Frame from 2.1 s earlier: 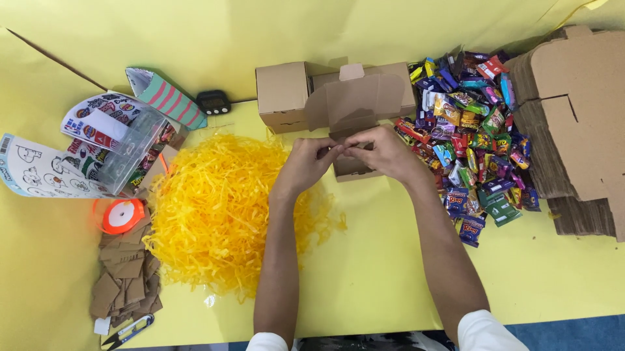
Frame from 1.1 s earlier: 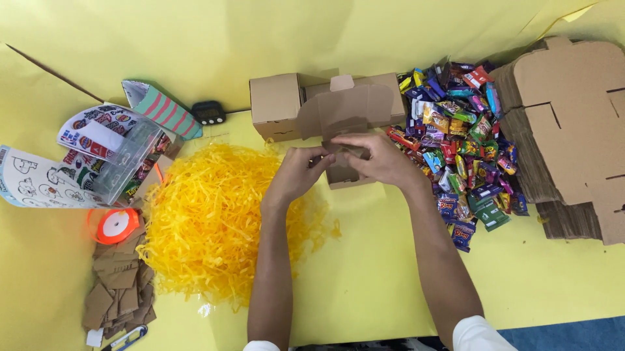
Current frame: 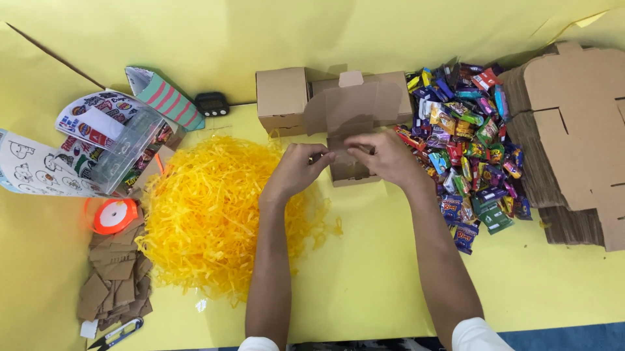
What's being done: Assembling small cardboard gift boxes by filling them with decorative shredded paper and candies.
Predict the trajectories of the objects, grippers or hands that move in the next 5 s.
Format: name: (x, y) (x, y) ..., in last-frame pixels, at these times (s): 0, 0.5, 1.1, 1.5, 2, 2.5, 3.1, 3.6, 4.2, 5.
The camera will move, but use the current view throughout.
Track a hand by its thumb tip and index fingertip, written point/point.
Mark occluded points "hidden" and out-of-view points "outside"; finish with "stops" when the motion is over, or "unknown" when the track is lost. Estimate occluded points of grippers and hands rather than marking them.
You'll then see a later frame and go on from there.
right hand: (351, 151)/(341, 141) (348, 155)/(339, 150) (349, 153)/(341, 147) (342, 162)/(333, 158) (345, 158)/(337, 142) (359, 147)/(350, 138) (358, 154)/(350, 146) (347, 156)/(338, 152) stops

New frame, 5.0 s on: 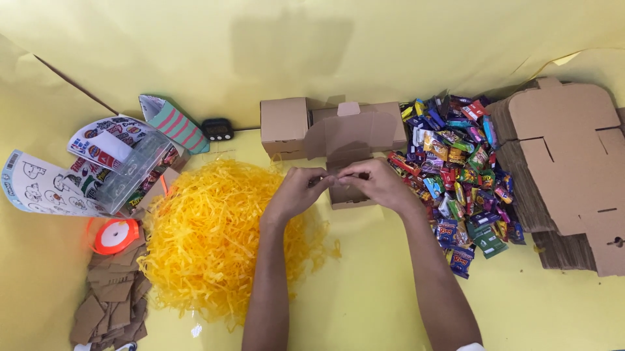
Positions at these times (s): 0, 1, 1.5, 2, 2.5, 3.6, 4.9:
wisp of yellow shredded paper: (336, 177) (339, 177) (333, 174) (337, 171) (340, 172) (342, 165) (335, 167)
left hand: (332, 182)/(335, 185) (328, 181)/(331, 186) (335, 178)/(338, 183) (330, 174)/(331, 180) (340, 168)/(343, 177) (339, 165)/(345, 168) (335, 168)/(339, 172)
right hand: (342, 181)/(333, 178) (348, 177)/(342, 176) (334, 177)/(328, 167) (347, 168)/(344, 160) (340, 172)/(334, 167) (348, 163)/(339, 149) (343, 168)/(333, 160)

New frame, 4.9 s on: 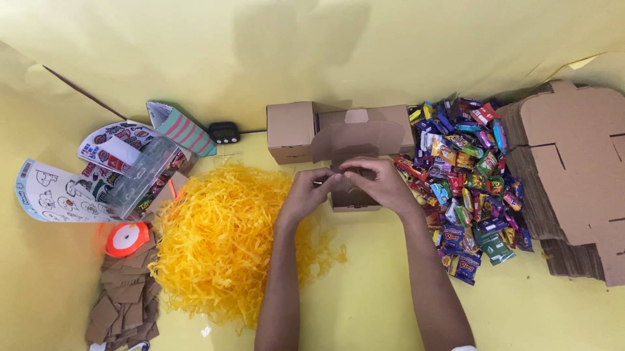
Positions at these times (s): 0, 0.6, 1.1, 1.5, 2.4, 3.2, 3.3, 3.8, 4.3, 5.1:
left hand: (341, 176)/(345, 179) (339, 176)/(343, 181) (336, 181)/(338, 187) (338, 180)/(342, 184) (337, 180)/(340, 182) (331, 182)/(334, 183) stops
right hand: (349, 175)/(339, 167) (346, 174)/(335, 166) (353, 173)/(340, 164) (343, 183)/(335, 182) (346, 179)/(339, 174) (355, 178)/(350, 175) (356, 177)/(351, 171) (345, 182)/(336, 180) (343, 185)/(333, 177) (343, 185)/(333, 172)

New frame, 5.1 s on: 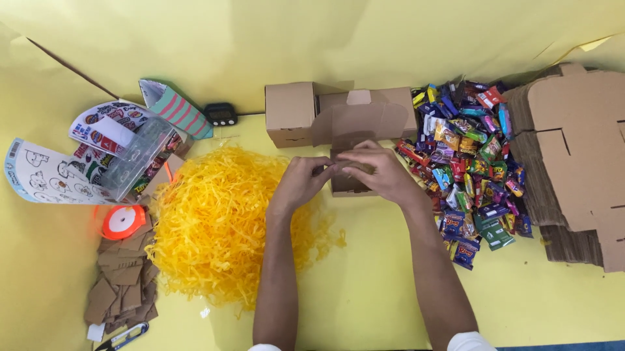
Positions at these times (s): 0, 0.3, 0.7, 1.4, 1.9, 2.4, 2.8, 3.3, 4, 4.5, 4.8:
wisp of yellow shredded paper: (338, 166) (342, 165) (346, 162) (339, 161) (334, 167) (342, 160) (298, 162) (288, 156) (307, 163) (334, 164) (338, 163)
left hand: (336, 170)/(339, 171) (334, 170)/(336, 171) (324, 171)/(326, 173) (327, 170)/(330, 172) (330, 171)/(334, 174) (327, 166)/(330, 169) (317, 151)/(322, 151) (278, 134)/(287, 133) (302, 143)/(304, 143) (331, 170)/(332, 163) (330, 169)/(330, 169)
right hand: (345, 169)/(335, 156) (350, 166)/(341, 163) (369, 142)/(358, 136) (352, 160)/(343, 157) (340, 168)/(330, 160) (358, 159)/(352, 155) (372, 160)/(369, 163) (329, 167)/(324, 166) (313, 164)/(310, 161) (338, 156)/(335, 152) (350, 162)/(343, 158)

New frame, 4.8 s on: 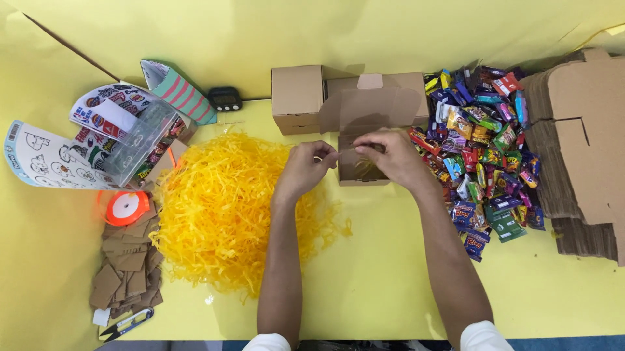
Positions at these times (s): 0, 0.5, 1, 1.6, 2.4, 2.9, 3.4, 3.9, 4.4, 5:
left hand: (338, 157)/(338, 157) (348, 156)/(351, 152) (338, 158)/(341, 157) (342, 163)/(344, 164) (339, 160)/(342, 162) (344, 159)/(347, 161) (347, 157)/(350, 159) (339, 160)/(342, 162) stops

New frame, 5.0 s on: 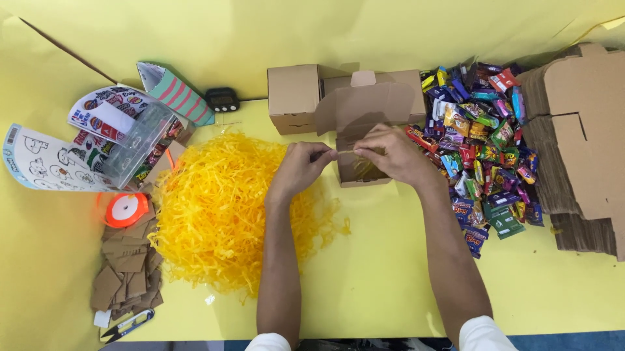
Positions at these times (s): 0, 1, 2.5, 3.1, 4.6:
wisp of yellow shredded paper: (346, 152) (337, 144) (326, 148) (319, 151) (330, 143)
left hand: (334, 156)/(336, 160) (322, 142)/(325, 145) (321, 150)/(325, 150) (292, 133)/(299, 137) (320, 143)/(320, 144)
right hand: (360, 152)/(349, 149) (367, 155)/(362, 156) (334, 144)/(325, 139) (351, 152)/(343, 146) (347, 147)/(341, 139)

